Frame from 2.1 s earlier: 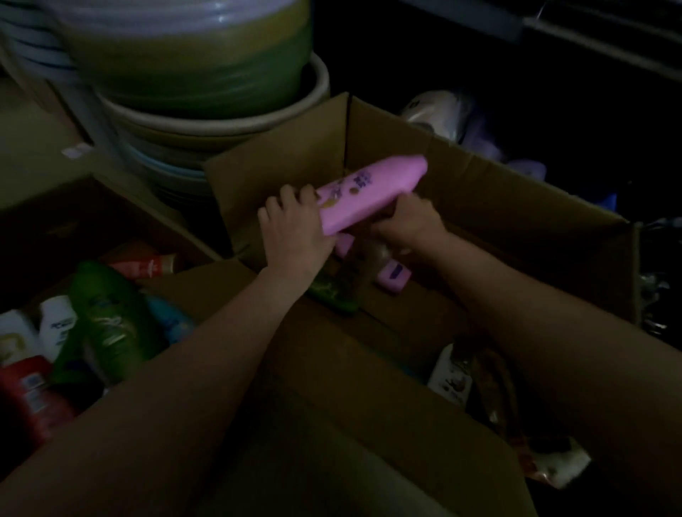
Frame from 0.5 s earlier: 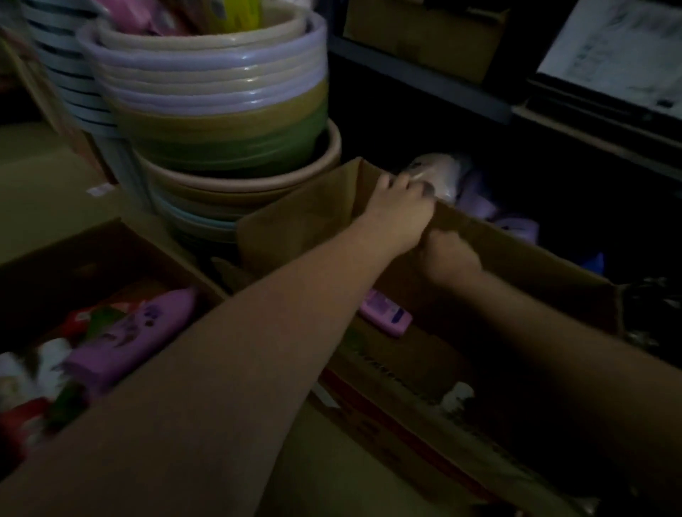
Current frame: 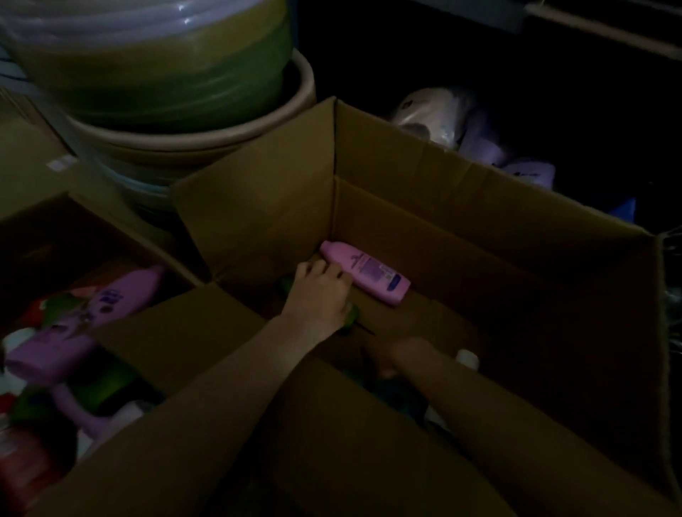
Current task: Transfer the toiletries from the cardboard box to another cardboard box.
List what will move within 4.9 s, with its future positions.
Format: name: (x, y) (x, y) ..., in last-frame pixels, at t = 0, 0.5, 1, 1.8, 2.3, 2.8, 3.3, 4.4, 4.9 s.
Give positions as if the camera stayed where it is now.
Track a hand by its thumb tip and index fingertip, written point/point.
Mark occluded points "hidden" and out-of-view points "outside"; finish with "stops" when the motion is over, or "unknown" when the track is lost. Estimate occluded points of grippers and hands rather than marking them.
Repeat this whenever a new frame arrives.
large pink shampoo bottle: (365, 272) (365, 272) (356, 261) (361, 288) outside (102, 362) (126, 323) stops
large teal shampoo bottle: (392, 394) (382, 376) (332, 316) (330, 312) hidden outside (1, 516) stops
white shampoo bottle with coconut label: (453, 386) (453, 386) (453, 386) (453, 386) hidden hidden hidden (378, 350) (276, 260)
left hand: (351, 298)/(349, 276) (349, 314)/(351, 272) (342, 271)/(330, 268) (343, 263)/(328, 262) outside outside (263, 45)/(273, 8) (362, 307)/(361, 274) (295, 267)/(288, 241)

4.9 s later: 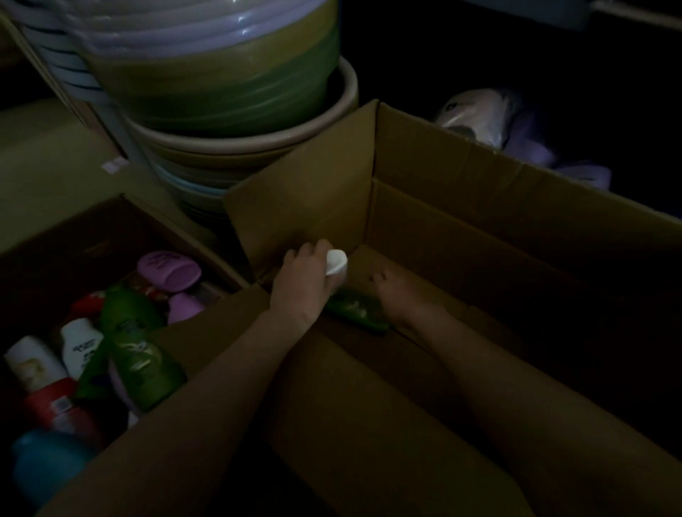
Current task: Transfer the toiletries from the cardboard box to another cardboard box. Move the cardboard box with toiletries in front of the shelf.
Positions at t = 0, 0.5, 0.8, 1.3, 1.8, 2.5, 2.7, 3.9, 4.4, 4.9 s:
small pink shampoo bottle: (168, 270) (168, 270) (168, 270) (168, 270) (168, 270) outside outside outside hidden hidden
clear brownish bottle: hidden hidden hidden hidden hidden hidden hidden (185, 427) (54, 430) hidden
large pink shampoo bottle: (184, 308) (184, 308) (184, 308) (184, 308) (184, 308) (135, 376) (98, 479) outside outside hidden
large teal shampoo bottle: (51, 464) (51, 464) (51, 464) (51, 464) (51, 464) outside outside outside hidden hidden
white shampoo bottle with coconut label: (335, 262) (341, 258) (372, 170) outside (72, 321) outside outside outside outside hidden
small green shampoo bottle: (357, 310) (348, 302) (381, 222) outside outside outside outside outside outside hidden
large green shampoo bottle: (139, 344) (139, 344) (139, 344) (139, 344) (139, 344) (86, 334) (78, 378) (97, 422) outside hidden
open cardboard box without flaps: (112, 346) (112, 346) (112, 346) (112, 346) (112, 346) (74, 362) (54, 416) (78, 480) outside hidden
left hand: (338, 269)/(330, 243) (339, 254)/(322, 237) (358, 177)/(332, 167) outside (87, 337)/(47, 355) outside outside outside outside unknown
right hand: (369, 308)/(367, 269) (364, 328)/(373, 297) (376, 246)/(413, 224) outside/(70, 160) (119, 308)/(126, 294) outside/(169, 504) outside (216, 392)/(242, 370) (132, 338)/(184, 312) unknown

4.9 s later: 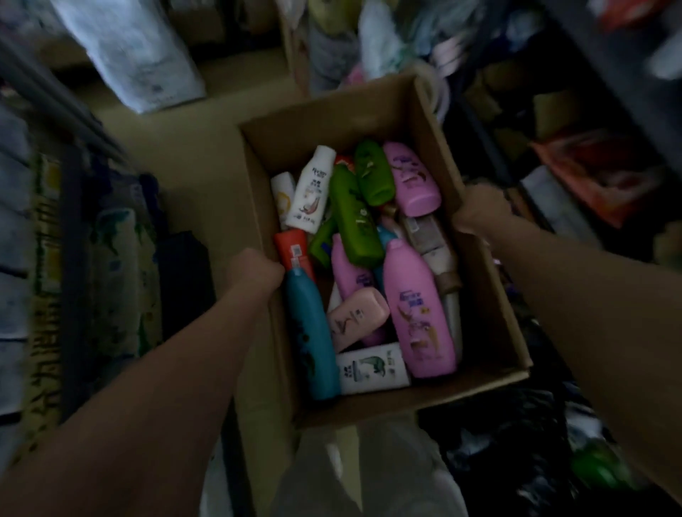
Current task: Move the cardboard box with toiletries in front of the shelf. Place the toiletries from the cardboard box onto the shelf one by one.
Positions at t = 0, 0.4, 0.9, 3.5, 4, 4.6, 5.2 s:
small pink shampoo bottle: (410, 179) outside outside hidden hidden hidden hidden
clear brownish bottle: (430, 247) outside outside hidden hidden hidden hidden
large pink shampoo bottle: (418, 309) outside outside hidden hidden hidden hidden
large teal shampoo bottle: (312, 333) outside outside hidden hidden hidden hidden
white shampoo bottle with coconut label: (311, 190) (570, 381) outside hidden hidden hidden hidden
small green shampoo bottle: (373, 173) (627, 327) outside hidden hidden hidden hidden
large green shampoo bottle: (355, 215) (635, 443) outside hidden hidden hidden hidden
open cardboard box without flaps: (375, 256) outside hidden hidden hidden hidden hidden
left hand: (277, 267)/(268, 272) (460, 464)/(454, 455) outside unknown
right hand: (462, 214)/(471, 200) outside outside unknown

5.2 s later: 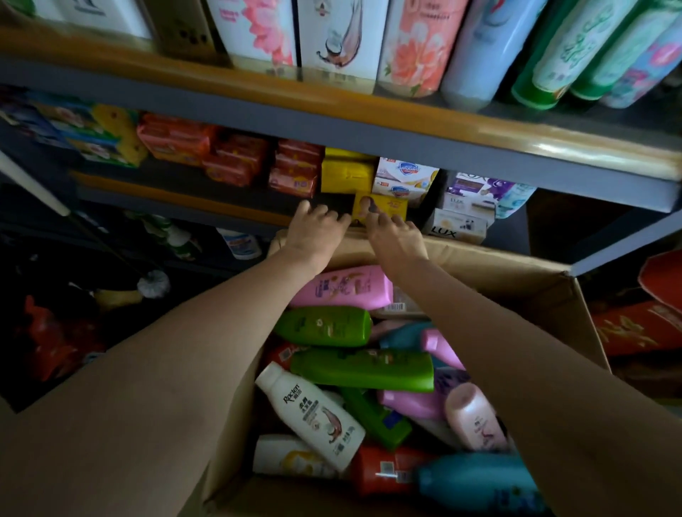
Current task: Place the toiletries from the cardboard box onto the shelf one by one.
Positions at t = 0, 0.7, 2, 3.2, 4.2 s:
open cardboard box without flaps: (400, 378) (403, 410) stops
left hand: (324, 231)/(341, 212) (314, 292)/(333, 272) unknown
right hand: (390, 237)/(376, 199) (351, 334)/(366, 323) unknown

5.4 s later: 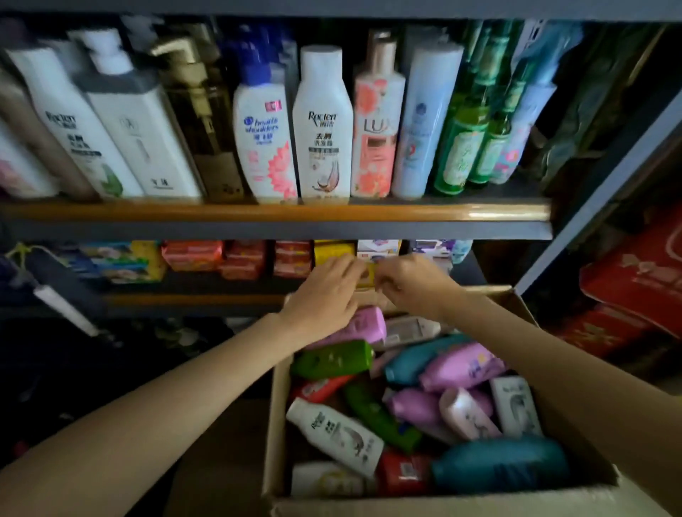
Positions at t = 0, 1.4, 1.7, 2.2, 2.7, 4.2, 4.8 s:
large pink shampoo bottle: (465, 366) hidden hidden hidden hidden (476, 359) (411, 344)
small green shampoo bottle: (334, 359) outside outside outside outside hidden hidden
left hand: (353, 292)/(365, 264) outside outside outside outside (343, 335)/(354, 324) (366, 352)/(362, 305)
right hand: (378, 276)/(377, 285) outside outside outside outside (430, 365)/(426, 354) (400, 321)/(408, 316)

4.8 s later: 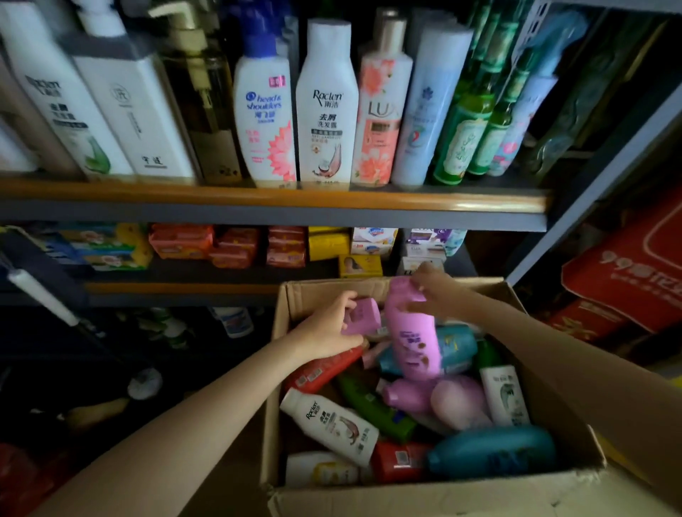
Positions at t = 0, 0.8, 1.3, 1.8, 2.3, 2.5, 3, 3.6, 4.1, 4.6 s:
large pink shampoo bottle: (412, 328) outside outside outside outside outside outside outside outside hidden
left hand: (365, 337)/(361, 291) outside outside outside outside outside outside outside (390, 38)/outside (346, 334)/(356, 312)
right hand: (399, 306)/(407, 302) outside outside outside outside outside outside outside outside/(430, 15) (425, 358)/(407, 330)

